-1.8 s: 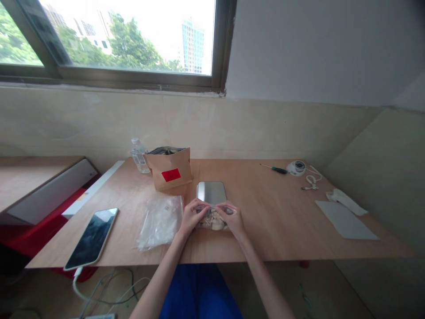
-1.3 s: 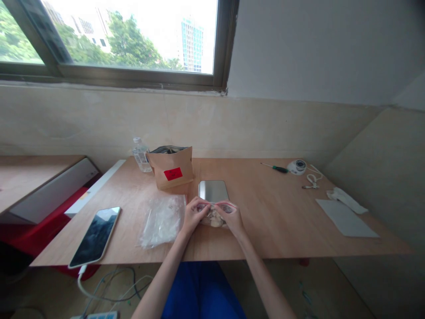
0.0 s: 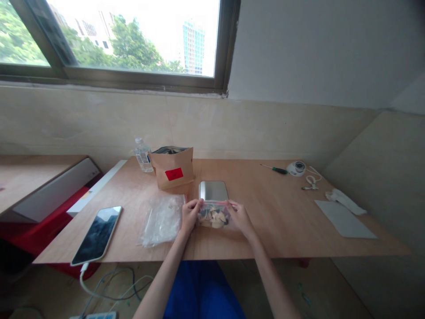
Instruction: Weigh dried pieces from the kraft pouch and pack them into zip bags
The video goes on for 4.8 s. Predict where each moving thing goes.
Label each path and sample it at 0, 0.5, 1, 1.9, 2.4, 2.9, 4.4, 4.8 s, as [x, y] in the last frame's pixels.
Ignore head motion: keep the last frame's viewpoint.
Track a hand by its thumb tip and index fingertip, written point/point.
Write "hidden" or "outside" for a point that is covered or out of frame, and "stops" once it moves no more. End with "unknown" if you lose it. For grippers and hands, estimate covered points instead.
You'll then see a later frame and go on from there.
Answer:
filled zip bag of pale dried pieces: [214, 215] [214, 216] [253, 207] [246, 188] stops
kraft pouch with red label: [173, 168] [173, 168] [173, 168] [175, 165] [177, 179] [182, 191] [183, 184] [182, 184]
round pale dried slice: hidden hidden hidden hidden hidden hidden [186, 190] [219, 191]
left hand: [202, 200]/[200, 211] [194, 197]/[197, 214] [191, 196]/[203, 212] [179, 168]/[171, 155] [185, 182]/[187, 177] [189, 213]/[195, 213] [177, 190]/[179, 185] [174, 188]/[175, 183]
right hand: [226, 201]/[219, 205] [232, 200]/[222, 206] [270, 189]/[262, 193] [241, 192]/[243, 184] [207, 190]/[200, 178] [193, 207]/[186, 209] [190, 196]/[187, 197] [221, 196]/[222, 198]

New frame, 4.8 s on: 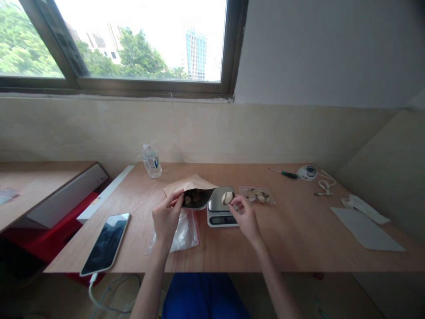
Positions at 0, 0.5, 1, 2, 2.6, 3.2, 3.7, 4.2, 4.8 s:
dark brown dried piece: hidden hidden hidden hidden [229, 189] [220, 203] stops
left hand: [182, 196]/[183, 190] [183, 197]/[183, 191] [188, 203]/[188, 196] [190, 206]/[191, 199] [184, 201]/[184, 196] [183, 201]/[183, 195] [186, 205]/[186, 199] [189, 211]/[190, 204] [186, 205]/[186, 199]
right hand: [230, 203]/[231, 205] [225, 200]/[218, 202] [199, 203]/[193, 195] [199, 203]/[193, 199] [227, 194]/[227, 190] [227, 197]/[222, 194] [197, 214]/[190, 203] unknown

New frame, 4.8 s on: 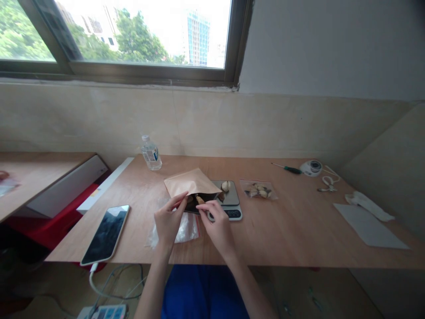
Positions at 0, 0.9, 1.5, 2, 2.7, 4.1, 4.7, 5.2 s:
kraft pouch with red label: [191, 186] [192, 186] [190, 186] [190, 185] [190, 187] [191, 187] [181, 174] [180, 170]
long brown dried strip: [201, 200] [231, 196] stops
dark dried pieces: hidden hidden hidden hidden [197, 206] [215, 201] [215, 193] [215, 193]
left hand: [186, 199]/[186, 193] [184, 197]/[185, 191] [186, 200]/[186, 194] [185, 202]/[185, 196] [185, 204]/[185, 197] [181, 196]/[180, 190] [169, 161]/[169, 158] [153, 169]/[145, 165]
right hand: [204, 210]/[197, 209] [237, 206]/[229, 204] [197, 212]/[187, 201] [189, 199]/[188, 190] [197, 209]/[195, 201] [225, 202]/[221, 198] [219, 185]/[215, 187] [243, 199]/[237, 198]

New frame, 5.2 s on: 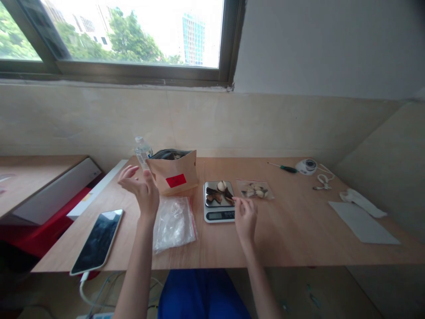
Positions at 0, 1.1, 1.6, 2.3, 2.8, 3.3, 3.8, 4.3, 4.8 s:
clear zip bag: hidden [190, 203] [194, 196] [199, 194] [192, 190] [196, 196] [196, 201] stops
long brown dried strip: [228, 197] [228, 197] [228, 197] [228, 197] [230, 197] [228, 197] [234, 192] [203, 211] [197, 208]
left hand: [145, 172]/[137, 168] [197, 212]/[197, 213] [201, 209]/[202, 206] [204, 215]/[203, 212] [185, 198]/[183, 200] [193, 199]/[192, 193] [195, 201]/[195, 204] [194, 202]/[195, 206] [191, 202]/[193, 206]
right hand: [239, 201]/[233, 199] [208, 219]/[205, 211] [207, 211]/[204, 214] [211, 207]/[204, 203] [225, 196]/[230, 190] [227, 198]/[229, 193] [233, 196]/[232, 193] [208, 205]/[205, 196] [207, 200]/[203, 190]

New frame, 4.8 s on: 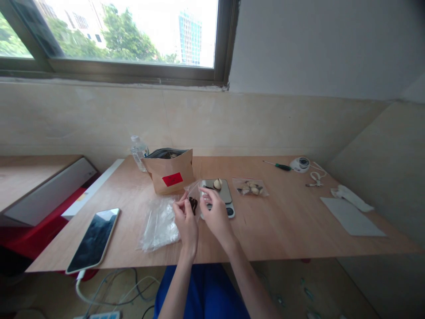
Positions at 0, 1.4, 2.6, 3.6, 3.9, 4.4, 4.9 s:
clear zip bag: [193, 199] [192, 199] [196, 203] [213, 215] stops
round pale dried slice: [218, 184] [218, 184] [198, 205] [214, 211] stops
left hand: [187, 200]/[189, 203] [184, 194]/[184, 198] [185, 195]/[182, 201] [198, 203]/[201, 205] [197, 206]/[199, 207] [194, 205]/[196, 206] [194, 205]/[194, 205]
right hand: [203, 197]/[199, 187] [201, 189]/[195, 181] [217, 193]/[207, 184] [230, 202]/[231, 208] [230, 203]/[229, 206] [233, 202]/[231, 201] [234, 203]/[232, 202]

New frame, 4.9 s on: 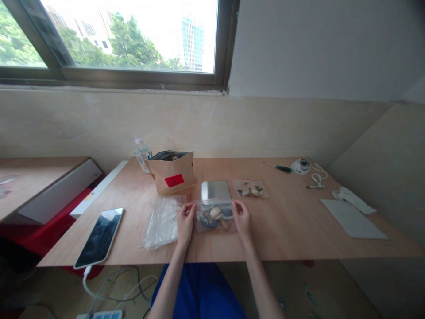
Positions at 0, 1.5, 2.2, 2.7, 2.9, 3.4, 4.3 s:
left hand: [195, 205]/[195, 205] [199, 208]/[200, 205] [202, 210]/[204, 208] stops
right hand: [234, 204]/[232, 203] [232, 206]/[230, 205] [229, 207]/[227, 207] [228, 207]/[227, 207] [229, 207]/[227, 208] [229, 208]/[228, 208] [226, 209]/[224, 208]

